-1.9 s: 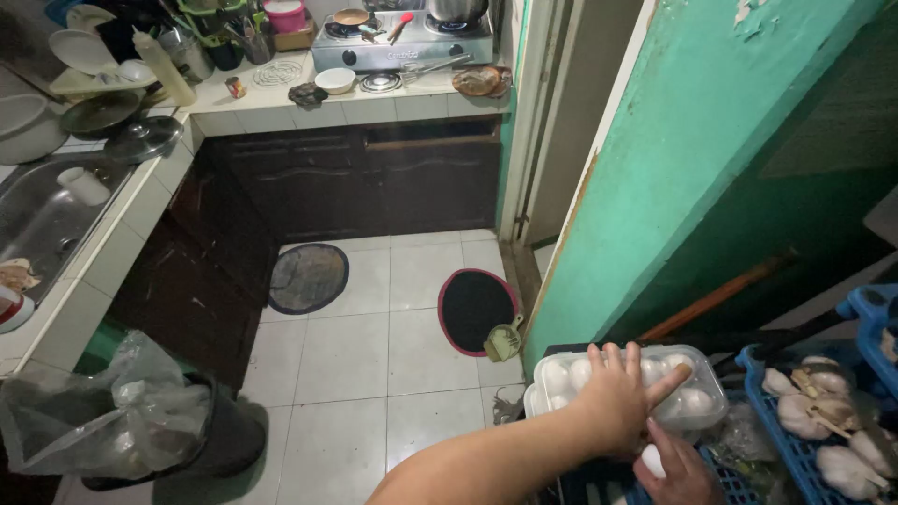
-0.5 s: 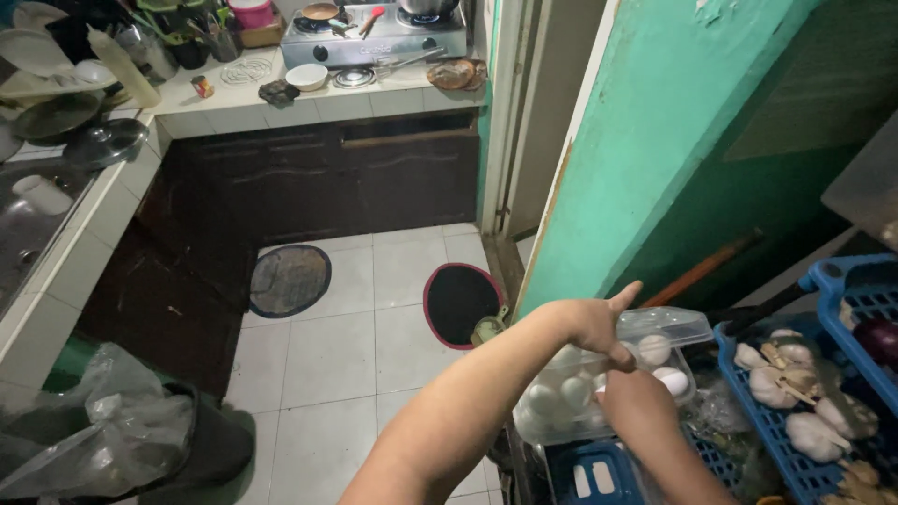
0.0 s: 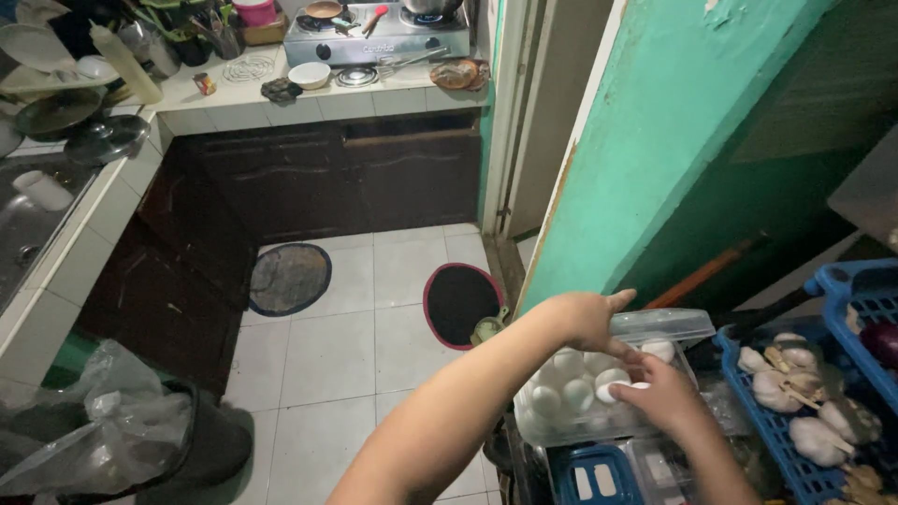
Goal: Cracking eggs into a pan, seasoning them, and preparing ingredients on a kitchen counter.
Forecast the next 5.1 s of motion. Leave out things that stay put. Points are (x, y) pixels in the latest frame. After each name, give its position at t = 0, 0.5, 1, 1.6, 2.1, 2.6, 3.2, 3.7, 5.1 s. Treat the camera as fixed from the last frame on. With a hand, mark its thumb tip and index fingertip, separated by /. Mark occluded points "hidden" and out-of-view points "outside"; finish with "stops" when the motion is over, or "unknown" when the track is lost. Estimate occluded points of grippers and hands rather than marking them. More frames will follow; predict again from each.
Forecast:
clear plastic egg container with lid: (609, 382) (629, 398) (612, 431) hidden hidden hidden hidden hidden hidden
white egg: hidden hidden (684, 457) (335, 277) (254, 136) outside outside outside outside
white egg: (615, 389) (682, 467) (689, 408) (418, 270) (275, 171) (236, 104) (229, 84) (240, 112) (313, 130)
left hand: (632, 366)/(631, 287) (612, 420)/(650, 368) (611, 458)/(622, 374) (370, 286)/(366, 226) (270, 169)/(268, 146) (220, 91)/(229, 93) (223, 66)/(237, 72) (237, 96)/(248, 101) (318, 136)/(344, 108)
right hand: (610, 388)/(621, 362) (698, 468)/(677, 436) (751, 404)/(714, 376) (468, 280)/(463, 269) (368, 193)/(357, 196) (267, 69)/(280, 59) (333, 78)/(342, 55) (326, 68)/(338, 39) (560, 244)/(572, 224)

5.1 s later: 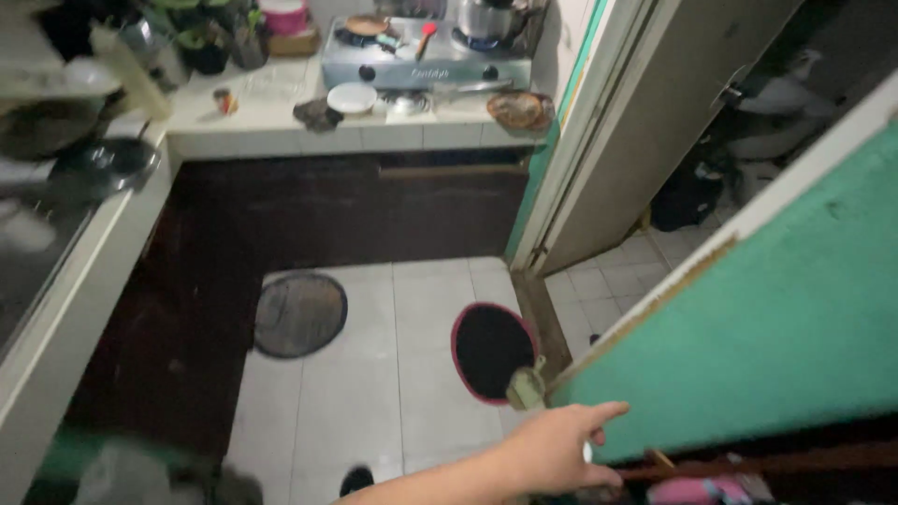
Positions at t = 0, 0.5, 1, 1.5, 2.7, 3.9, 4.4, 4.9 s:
clear plastic egg container with lid: hidden (764, 432) (783, 435) (791, 448) (791, 458) hidden hidden hidden
white egg: (586, 452) hidden hidden hidden hidden (464, 337) (369, 177) (255, 78)
white egg: hidden hidden hidden hidden (748, 434) hidden (551, 229) (350, 95)
left hand: (617, 488)/(624, 406) (675, 498)/(690, 404) (725, 498)/(725, 405) outside/(715, 391) (731, 457)/(662, 346) (500, 296)/(485, 274) (391, 195)/(389, 175) (285, 111)/(273, 108)
right hand: (836, 489)/(842, 453) (765, 446)/(791, 417) (795, 458)/(821, 437) (787, 474)/(814, 441) (779, 447)/(760, 413) unknown

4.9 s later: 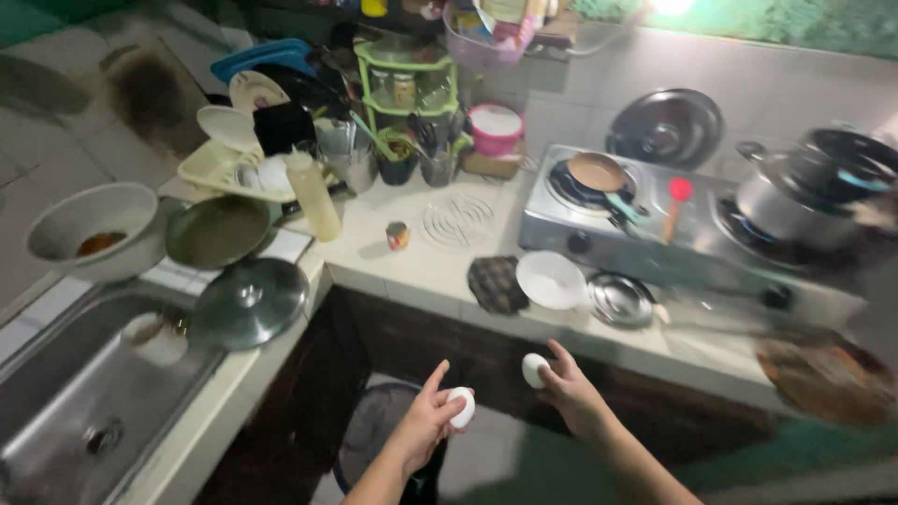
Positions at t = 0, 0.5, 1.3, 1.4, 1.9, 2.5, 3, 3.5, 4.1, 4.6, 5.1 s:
white egg: (459, 407) (424, 320) (326, 299) stops
white egg: (535, 370) (452, 270) (619, 285) (656, 286) (676, 272) (675, 278) (590, 236) (583, 221) (592, 218) (572, 219) (552, 212)
left hand: (463, 395)/(444, 361) (421, 289)/(403, 268) (544, 280)/(537, 235) (543, 279)/(538, 239) (529, 264)/(523, 234) (515, 245)/(513, 214) (511, 222)/(513, 192) (586, 213)/(574, 187) (592, 210)/(575, 187) (573, 212)/(563, 183) (551, 201)/(544, 179)
right hand: (541, 363)/(548, 341) (451, 278)/(463, 246) (607, 293)/(634, 278) (644, 292)/(675, 275) (668, 285)/(690, 259) (682, 281)/(683, 271) (587, 238)/(593, 229) (587, 231)/(584, 226) (594, 219)/(587, 221) (578, 229)/(569, 224) (557, 220)/(552, 219)

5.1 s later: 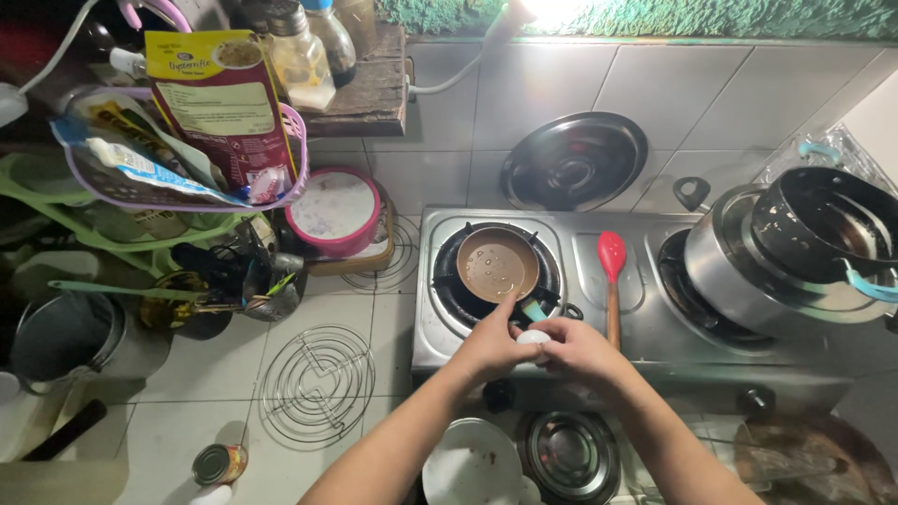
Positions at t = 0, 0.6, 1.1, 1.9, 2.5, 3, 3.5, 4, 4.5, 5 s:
white egg: (533, 341) (528, 247) (548, 266) (530, 279) (521, 260) stops
left hand: (539, 350)/(511, 286) (530, 261)/(526, 190) (493, 394)/(528, 356) (515, 288)/(486, 221) (520, 272)/(522, 201) (515, 272)/(523, 201) (512, 272)/(519, 202) (513, 272)/(516, 202) (509, 271)/(516, 203) (508, 262)/(513, 197)
right hand: (541, 347)/(528, 333) (534, 255)/(536, 224) (554, 267)/(563, 242) (536, 284)/(546, 252) (522, 266)/(536, 230) (518, 269)/(529, 231) (517, 266)/(527, 232) (516, 268)/(529, 229) (516, 271)/(527, 226) (519, 269)/(537, 230)

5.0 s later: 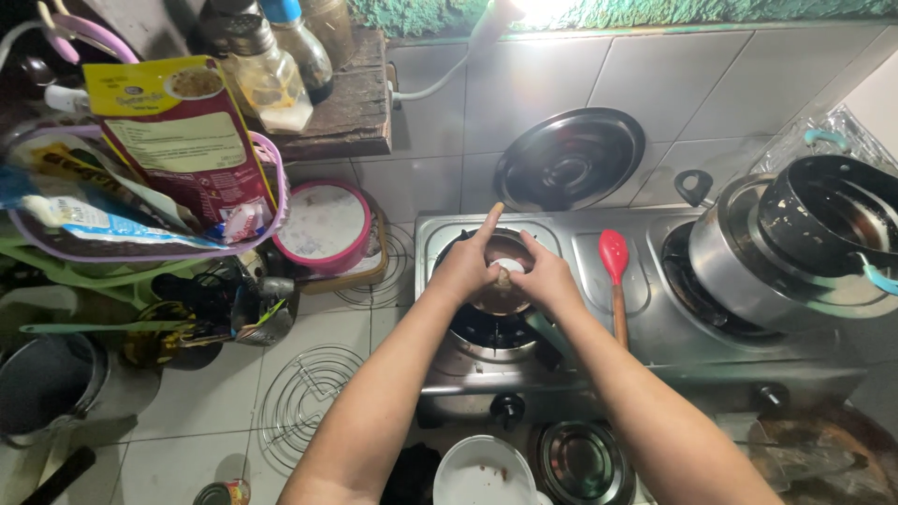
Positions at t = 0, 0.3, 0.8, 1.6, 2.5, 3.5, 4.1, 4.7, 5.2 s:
white egg: (507, 268) (507, 272) (511, 270) (501, 272) (498, 273) (499, 276) (506, 264) (530, 249) (540, 283)
left hand: (499, 269)/(497, 201) (496, 261)/(489, 205) (445, 389)/(442, 342) (504, 278)/(492, 220) (496, 283)/(487, 210) (493, 276)/(477, 210) (494, 277)/(512, 212) (522, 262)/(544, 191) (538, 294)/(552, 229)
right hand: (512, 274)/(525, 231) (514, 274)/(529, 240) (522, 270)/(535, 241) (507, 278)/(521, 237) (506, 281)/(513, 234) (510, 282)/(508, 238) (521, 281)/(506, 240) (560, 268)/(551, 226) (568, 306)/(558, 270)

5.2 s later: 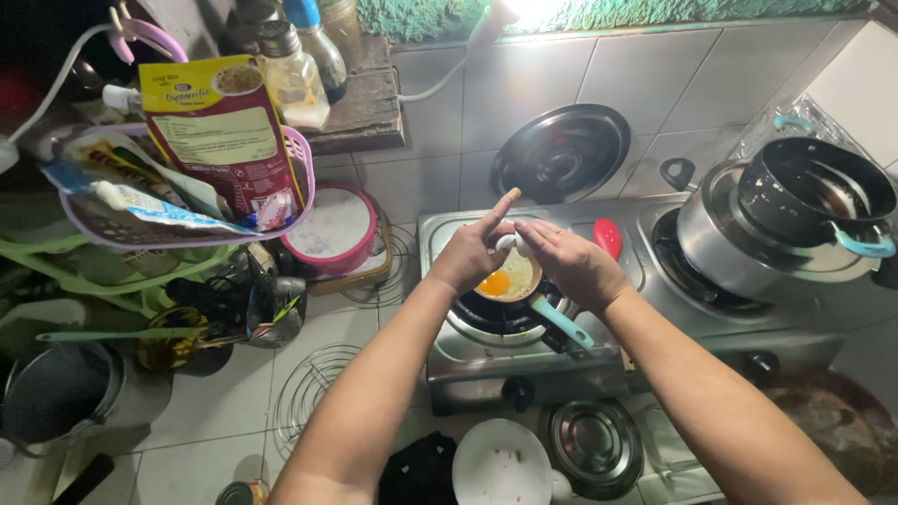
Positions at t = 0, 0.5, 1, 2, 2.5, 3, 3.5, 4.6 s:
white egg: (511, 243) (518, 256) (536, 259) (503, 499) (484, 498) stops
glass salt shaker with metal cap: (292, 79) (292, 79) (292, 79) (292, 79) (292, 79) (292, 79) (327, 88) (510, 230)
left hand: (509, 250)/(514, 187) (507, 262)/(502, 210) (509, 262)/(504, 211) (480, 485)/(448, 437) (349, 404)/(407, 380) (341, 384)/(360, 371) stops
right hand: (536, 257)/(522, 223) (535, 265)/(526, 225) (545, 264)/(550, 220) (514, 498)/(506, 441) (496, 387)/(488, 371) (334, 186)/(334, 149) (271, 116)/(299, 65) (519, 233)/(482, 196)

